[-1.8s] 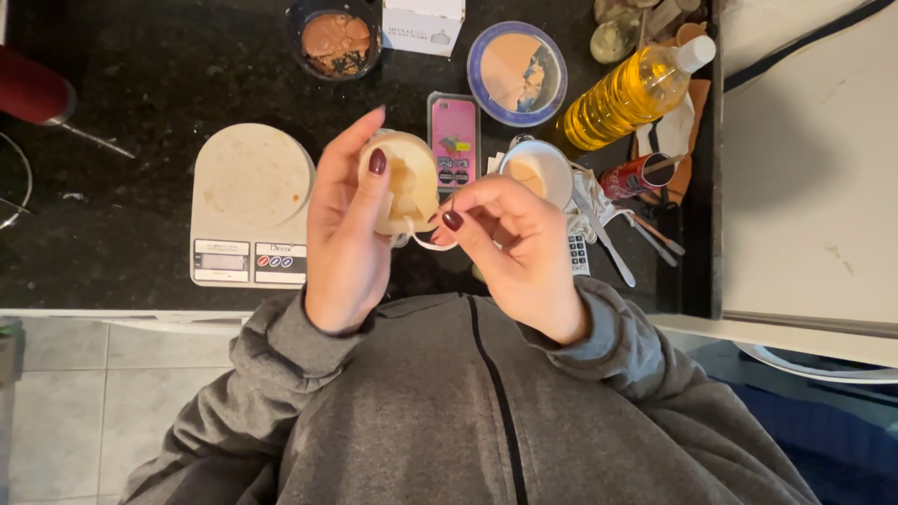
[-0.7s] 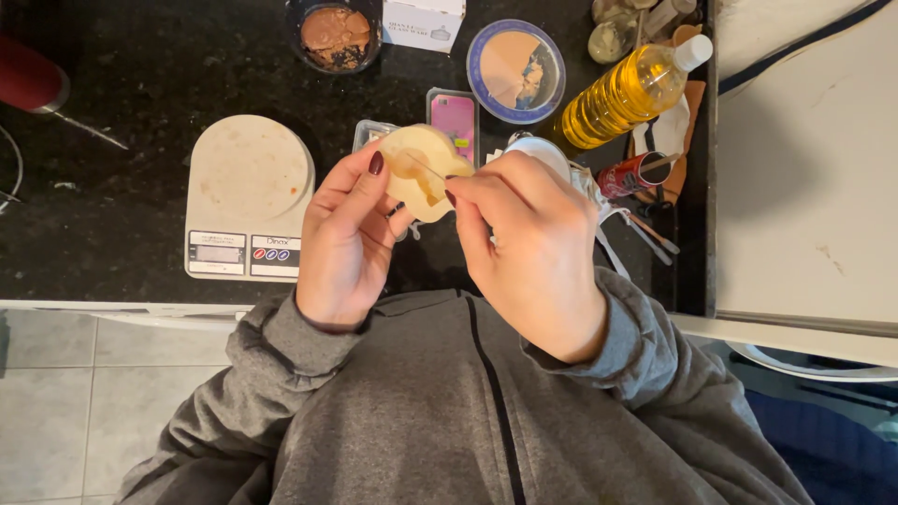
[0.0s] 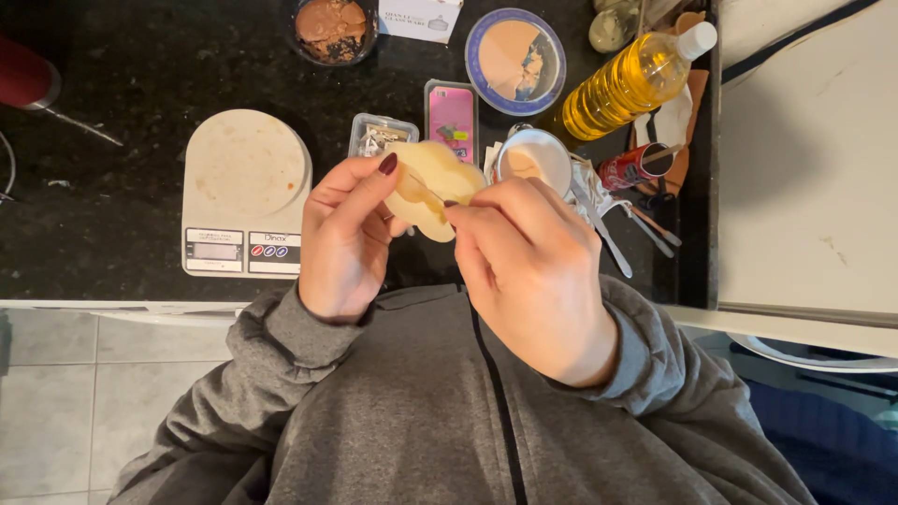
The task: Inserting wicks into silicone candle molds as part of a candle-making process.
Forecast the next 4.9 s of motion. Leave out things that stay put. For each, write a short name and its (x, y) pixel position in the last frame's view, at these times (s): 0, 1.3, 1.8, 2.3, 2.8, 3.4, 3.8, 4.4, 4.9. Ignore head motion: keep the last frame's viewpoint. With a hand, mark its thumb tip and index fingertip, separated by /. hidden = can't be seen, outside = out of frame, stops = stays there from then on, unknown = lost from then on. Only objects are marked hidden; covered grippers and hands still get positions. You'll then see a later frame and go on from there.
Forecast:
cream silicone candle mold: (432, 188) (440, 198) (440, 197) (439, 200) (439, 199) (440, 193) (452, 201) (451, 211) (425, 184)
thin metal needle: (427, 189) (432, 199) (440, 197) (435, 199) (436, 196) (446, 198) stops
left hand: (382, 168)/(399, 159) (380, 176)/(402, 170) (379, 175)/(398, 171) (380, 175)/(398, 176) (381, 176)/(397, 174) (383, 179)/(396, 167) (447, 251)/(429, 186) (458, 259)/(426, 196) (415, 203)/(396, 158)
right hand: (460, 221)/(457, 213) (465, 220)/(465, 209) (478, 219)/(473, 207) (467, 221)/(464, 210) (470, 217)/(468, 206) (470, 207)/(469, 199) (482, 205)/(488, 199) (476, 224)/(484, 216) (455, 206)/(456, 190)

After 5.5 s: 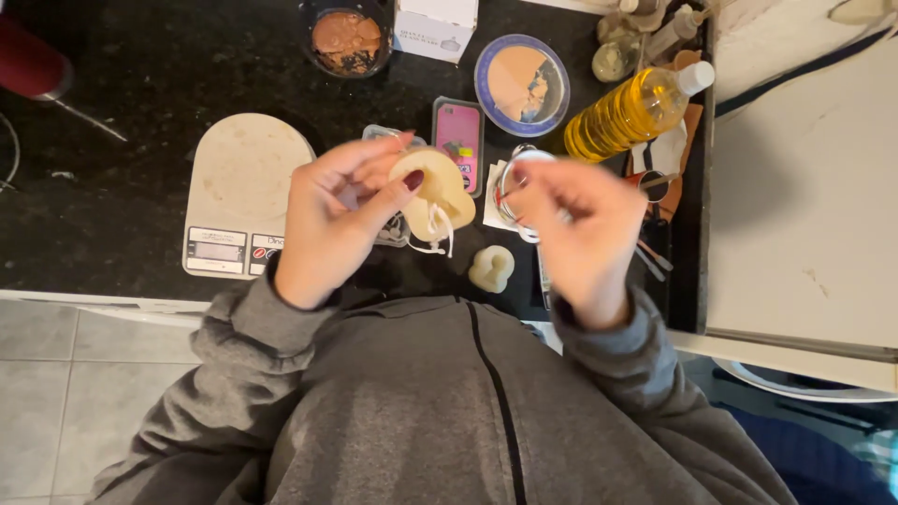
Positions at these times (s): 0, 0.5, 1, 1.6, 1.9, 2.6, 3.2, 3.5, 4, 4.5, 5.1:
cream silicone candle mold: (434, 195) (436, 244) (442, 244) (446, 246) (455, 231) (470, 240) (474, 250) (462, 243) (462, 268) (452, 265) (439, 262)
cream silicone candle mold: (491, 269) (491, 269) (491, 269) (491, 269) (491, 269) (491, 269) (491, 269) (491, 269) (491, 269) (504, 258) (454, 203)
thin metal needle: hidden hidden hidden (483, 176) (497, 166) (562, 143) (708, 92) (708, 107) hidden hidden (481, 211)
white wick string: (438, 233) (406, 261) (429, 267) (443, 253) (452, 241) (493, 213) (556, 196) (565, 198) (490, 288) (489, 301) (479, 261)
left hand: (409, 186)/(404, 137) (435, 206)/(443, 197) (445, 215)/(444, 207) (453, 220)/(448, 206) (488, 257)/(462, 198) (482, 268)/(474, 211) (482, 278)/(478, 221) (482, 285)/(473, 215) (440, 289)/(465, 258) (472, 267)/(486, 241) (428, 209)/(439, 185)
right hand: (513, 189)/(511, 168) (458, 197)/(461, 197) (470, 201)/(469, 201) (486, 190)/(485, 186) (483, 195)/(488, 190) (552, 163)/(552, 159) (701, 97)/(704, 105) (694, 122)/(696, 123) (537, 273)/(535, 273) (528, 281)/(525, 281) (485, 223)/(481, 219)

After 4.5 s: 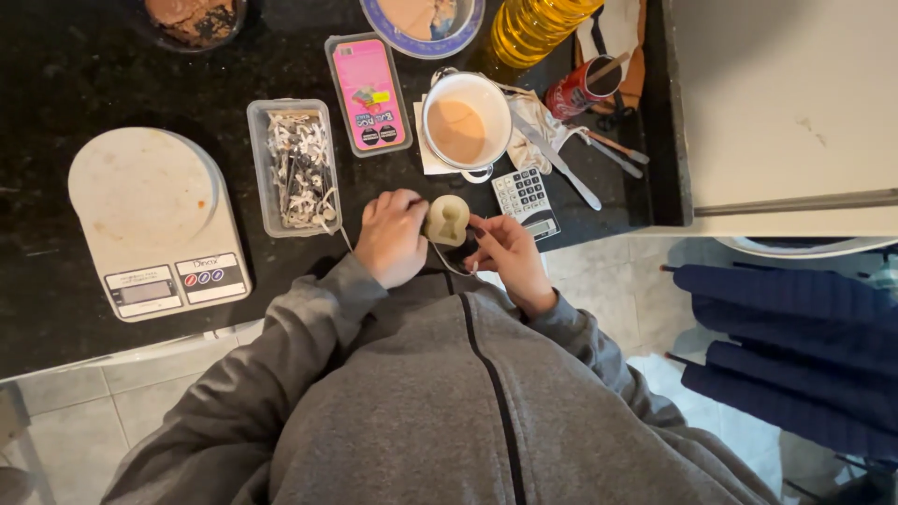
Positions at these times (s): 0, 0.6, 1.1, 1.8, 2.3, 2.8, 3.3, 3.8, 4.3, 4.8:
cream silicone candle mold: (446, 220) (354, 195) (329, 192) (332, 188) (334, 188) (337, 189) (341, 192) (328, 194) stops
thin metal needle: hidden (393, 189) (384, 212) (369, 220) (373, 219) (376, 221) (377, 220) (360, 235) stops
white wick string: (449, 265) (409, 245) (409, 244) (391, 259) (394, 257) (395, 258) (393, 255) (382, 258) (334, 267) (334, 267)
left hand: (418, 237)/(425, 204) (329, 209)/(335, 173) (295, 202)/(306, 183) (306, 200)/(313, 171) (307, 197)/(316, 168) (315, 199)/(315, 168) (321, 206)/(313, 166) (332, 209)/(319, 172) (313, 192)/(325, 175) (310, 193)/(323, 177)
right hand: (484, 232)/(481, 232) (401, 202)/(396, 197) (394, 215)/(392, 209) (389, 241)/(376, 235) (393, 241)/(382, 233) (394, 240)/(385, 233) (395, 238)/(386, 233) (381, 249)/(380, 244) stops

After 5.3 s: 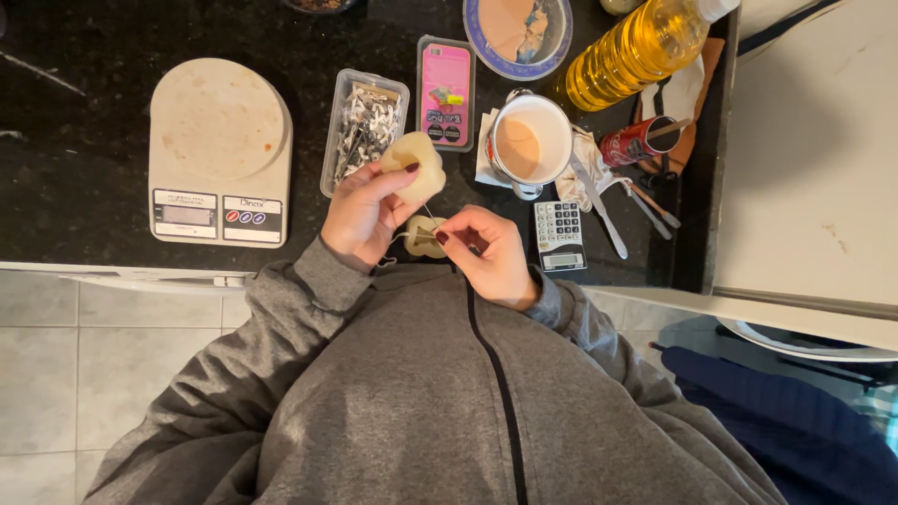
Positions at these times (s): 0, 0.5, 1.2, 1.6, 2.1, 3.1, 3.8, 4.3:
cream silicone candle mold: (414, 167) (414, 163) (414, 162) (414, 163) (420, 160) (430, 176) (452, 157) (452, 159)
white wick string: (398, 236) (402, 233) (402, 232) (402, 233) (403, 233) (440, 235) (473, 193) (468, 200)
left hand: (407, 172)/(413, 154) (414, 176)/(401, 152) (414, 176)/(401, 151) (415, 176)/(400, 151) (425, 189)/(405, 146) (435, 204)/(412, 160) (468, 177)/(430, 146) (464, 177)/(429, 148)
right hand: (443, 238)/(442, 236) (444, 235)/(443, 233) (445, 232)/(443, 228) (444, 231)/(440, 227) (447, 226)/(446, 225) (445, 220)/(442, 215) (463, 201)/(471, 198) (453, 222)/(462, 222)

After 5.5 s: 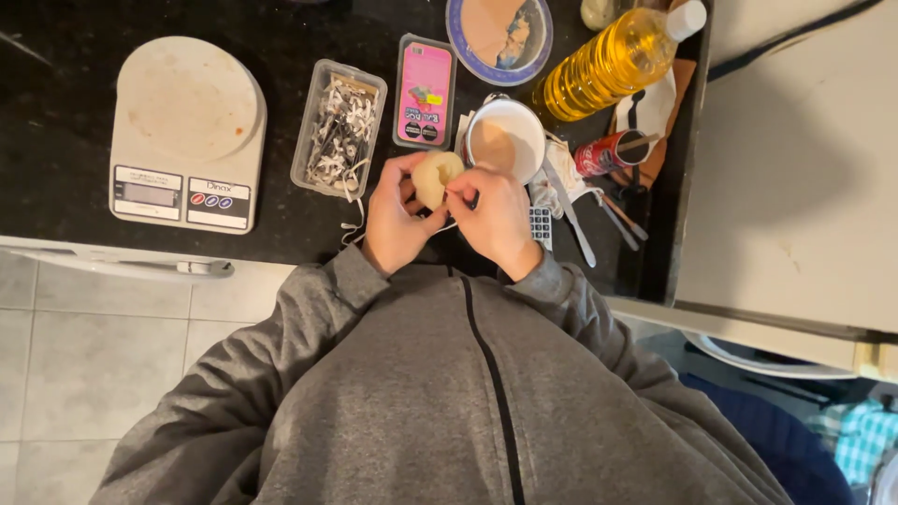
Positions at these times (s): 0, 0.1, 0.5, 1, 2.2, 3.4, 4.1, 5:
cream silicone candle mold: (417, 235) (417, 235) (417, 235) (417, 235) (417, 235) (458, 219) (461, 220) (434, 230)
cream silicone candle mold: (436, 180) (435, 178) (429, 174) (438, 197) (414, 181) (392, 178) (395, 186) (357, 156)
white wick string: (446, 227) (447, 226) (447, 226) (449, 198) (415, 185) (392, 178) (382, 197) (342, 171)
left hand: (449, 211)/(427, 161) (448, 208)/(427, 161) (442, 203)/(415, 162) (447, 220)/(429, 180) (419, 204)/(397, 164) (402, 191)/(419, 164) (413, 234)/(403, 146) (399, 194)/(364, 118)
right hand: (451, 193)/(454, 188) (449, 189)/(455, 187) (450, 191)/(452, 186) (461, 172)/(462, 170) (457, 219)/(463, 201) (448, 207)/(448, 190) (452, 211)/(445, 192) (439, 232)/(429, 202)

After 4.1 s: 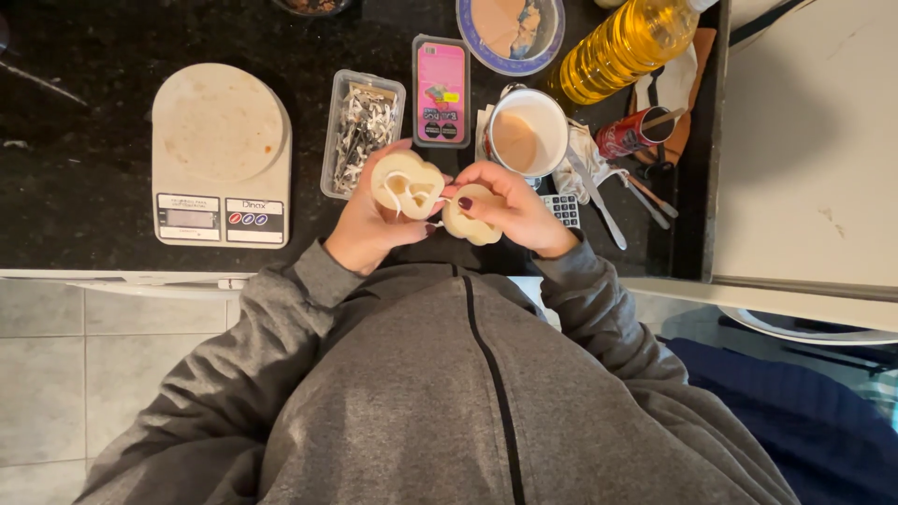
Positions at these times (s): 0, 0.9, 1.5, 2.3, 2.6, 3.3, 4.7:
cream silicone candle mold: (473, 215) (446, 227) (465, 238) stops
cream silicone candle mold: (407, 184) (368, 157) (309, 116) (438, 184) (427, 200) (456, 196) (411, 184)
white wick string: (394, 196) (353, 173) (404, 186) (432, 209) (438, 188) (453, 131) (488, 253)
left hand: (426, 231)/(412, 144) (411, 192)/(371, 119) (353, 156)/(315, 79) (449, 226)/(448, 158) (456, 230)/(447, 170) (475, 223)/(457, 173) (487, 211)/(478, 208)
right hand: (465, 205)/(457, 187) (453, 228)/(441, 198) (472, 240)/(464, 210) (453, 218)/(434, 209) (439, 205)/(437, 198) outside/(414, 14) (523, 248)/(520, 244)

